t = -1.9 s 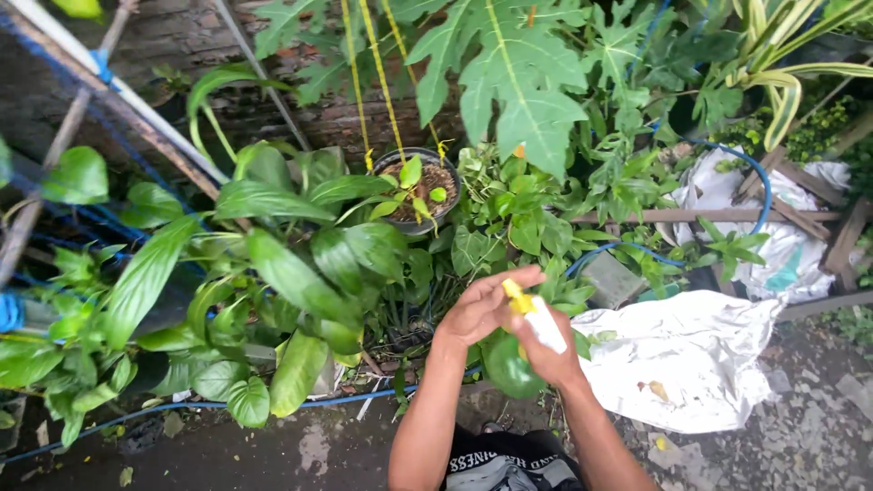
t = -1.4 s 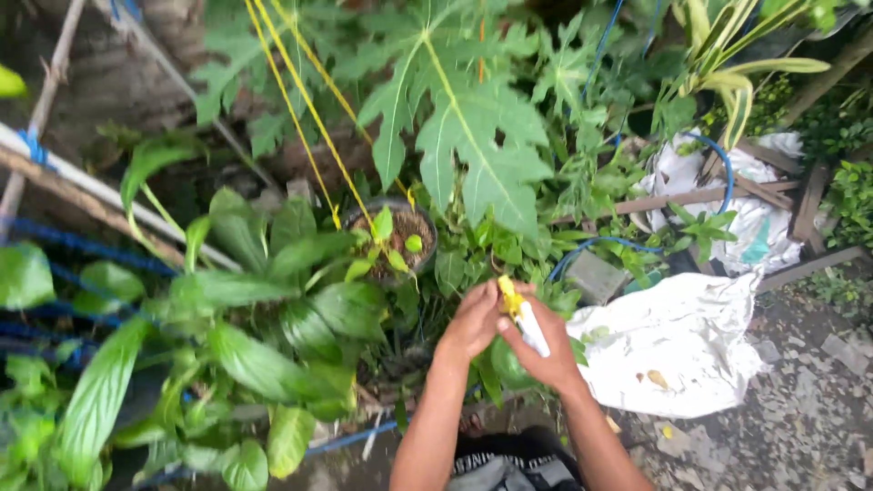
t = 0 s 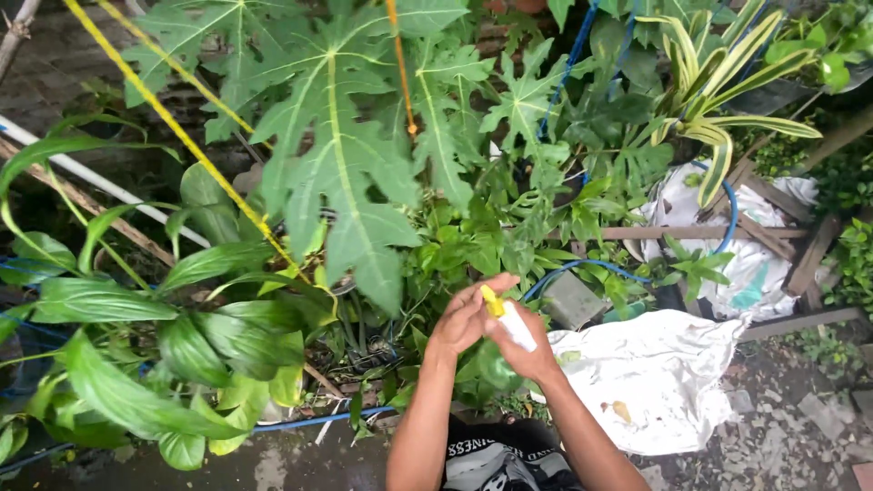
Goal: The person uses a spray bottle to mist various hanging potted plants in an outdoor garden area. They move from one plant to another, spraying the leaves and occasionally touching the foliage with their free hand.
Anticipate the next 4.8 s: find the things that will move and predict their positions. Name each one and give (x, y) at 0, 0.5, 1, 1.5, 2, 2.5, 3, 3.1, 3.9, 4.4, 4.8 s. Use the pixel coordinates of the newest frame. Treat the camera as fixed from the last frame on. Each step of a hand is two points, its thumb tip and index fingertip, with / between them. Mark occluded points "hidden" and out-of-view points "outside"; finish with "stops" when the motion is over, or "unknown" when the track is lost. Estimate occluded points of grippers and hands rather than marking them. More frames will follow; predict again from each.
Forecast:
green spray bottle with white and yellow head: (505, 341) (556, 335) (587, 324) (590, 317) (581, 315) (576, 291) (587, 274) (588, 277) (616, 261) (661, 237) (642, 239)
left hand: (482, 290)/(506, 280) (529, 300)/(543, 294) (567, 267)/(578, 274) (563, 266)/(574, 268) (535, 259)/(554, 259) (512, 264)/(529, 269) (496, 266)/(513, 269) (497, 265)/(512, 264) (522, 261)/(531, 256) (536, 236)/(539, 231) (532, 246)/(533, 239)
right hand: (486, 324)/(498, 326) (525, 330)/(531, 310) (564, 308)/(569, 291) (563, 300)/(568, 283) (565, 289)/(574, 296) (568, 271)/(569, 263) (585, 247)/(584, 262) (594, 250)/(597, 264) (608, 238)/(616, 241) (637, 225)/(639, 204) (624, 218)/(635, 226)

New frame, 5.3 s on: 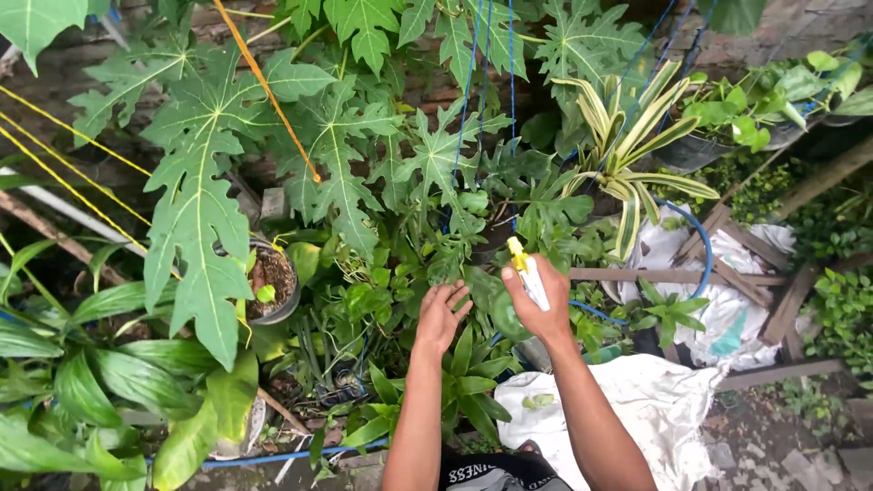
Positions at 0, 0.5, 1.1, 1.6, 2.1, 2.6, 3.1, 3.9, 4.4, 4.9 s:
green spray bottle with white and yellow head: (520, 293) (508, 295) (507, 296) (511, 298) (519, 302) (511, 299) (525, 303) (559, 293) (586, 288) (587, 270)
hanging pot with dark green lobed-leaf plant: (494, 211) (494, 211) (494, 211) (494, 211) (494, 211) (494, 206) (485, 219) (498, 198) (500, 206) (472, 215)
left hand: (450, 284)/(454, 282) (447, 283)/(452, 278) (447, 289)/(446, 287) (458, 288)/(456, 282) (461, 258)/(445, 252) (476, 261)/(448, 239) (452, 242)/(430, 219) (477, 277)/(476, 292) (505, 204)/(500, 184) (452, 209)/(447, 196)
right hand: (505, 271)/(515, 273) (495, 275)/(500, 263) (493, 272)/(498, 265) (500, 271)/(500, 277) (508, 275)/(520, 291) (500, 272)/(501, 286) (541, 257)/(521, 270) (555, 251)/(544, 245) (579, 258)/(556, 246) (564, 243)/(562, 258)

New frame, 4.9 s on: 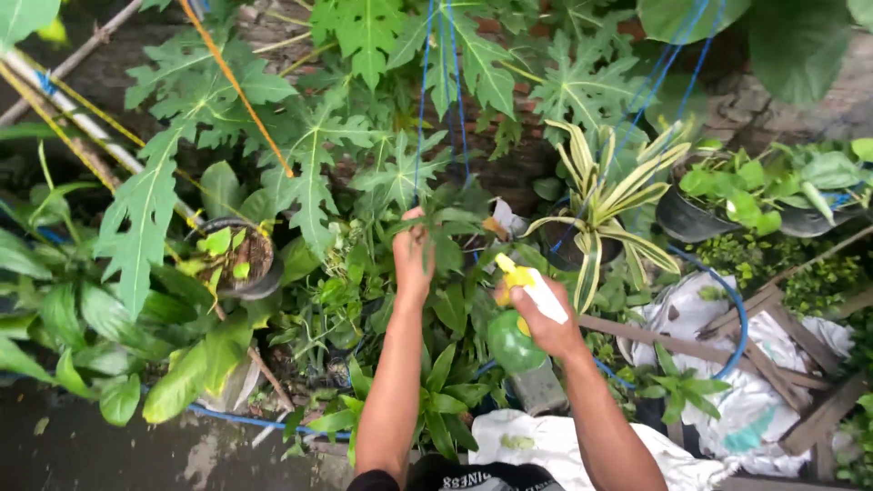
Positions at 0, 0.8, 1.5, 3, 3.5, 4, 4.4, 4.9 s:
green spray bottle with white and yellow head: (524, 319) (544, 291) (497, 305) (638, 337) (656, 332) (678, 330) (673, 322) (763, 293)
hanging pot with dark green lobed-leaf plant: (450, 239) (468, 254) (435, 241) (464, 242) stops
left hand: (428, 229)/(426, 216) (475, 231)/(459, 204) (416, 195)/(419, 186) (597, 260)/(605, 234) (581, 257)/(599, 235) (566, 237)/(570, 225) (579, 224)/(571, 227) (729, 220)/(741, 205)
right hand: (506, 287)/(504, 301) (532, 270)/(527, 254) (465, 272)/(470, 276) (624, 317)/(632, 296) (634, 305)/(629, 296) (650, 299)/(644, 297) (667, 288)/(655, 298) (773, 248)/(749, 267)

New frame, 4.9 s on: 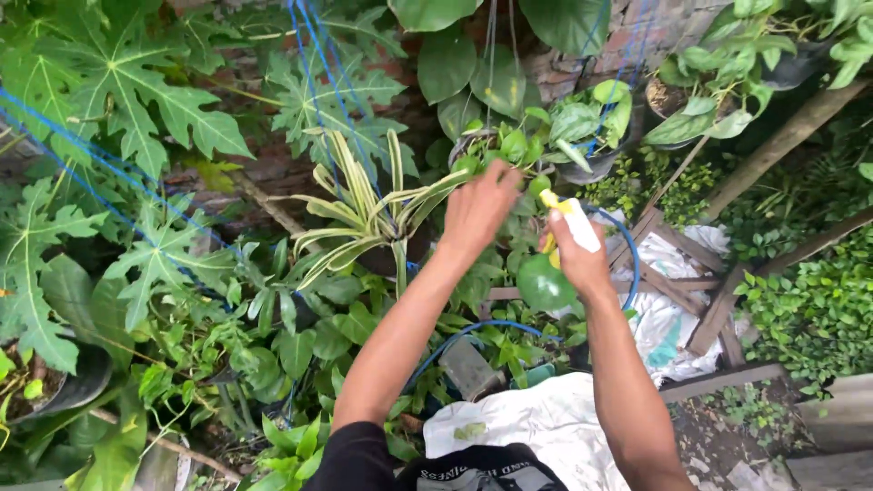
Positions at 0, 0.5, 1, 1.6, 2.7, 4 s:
green spray bottle with white and yellow head: (555, 258) (557, 240) (556, 244) (545, 239) (414, 327) (266, 391)
left hand: (510, 197)/(516, 181) (475, 187)/(477, 170) (471, 189)/(481, 177) (467, 190)/(479, 178) (323, 307)/(323, 288) (174, 459)/(179, 397)
right hand: (550, 215)/(541, 236) (532, 208)/(536, 222) (531, 203)/(533, 218) (534, 201)/(534, 220) (383, 304)/(381, 302) (255, 363)/(264, 374)

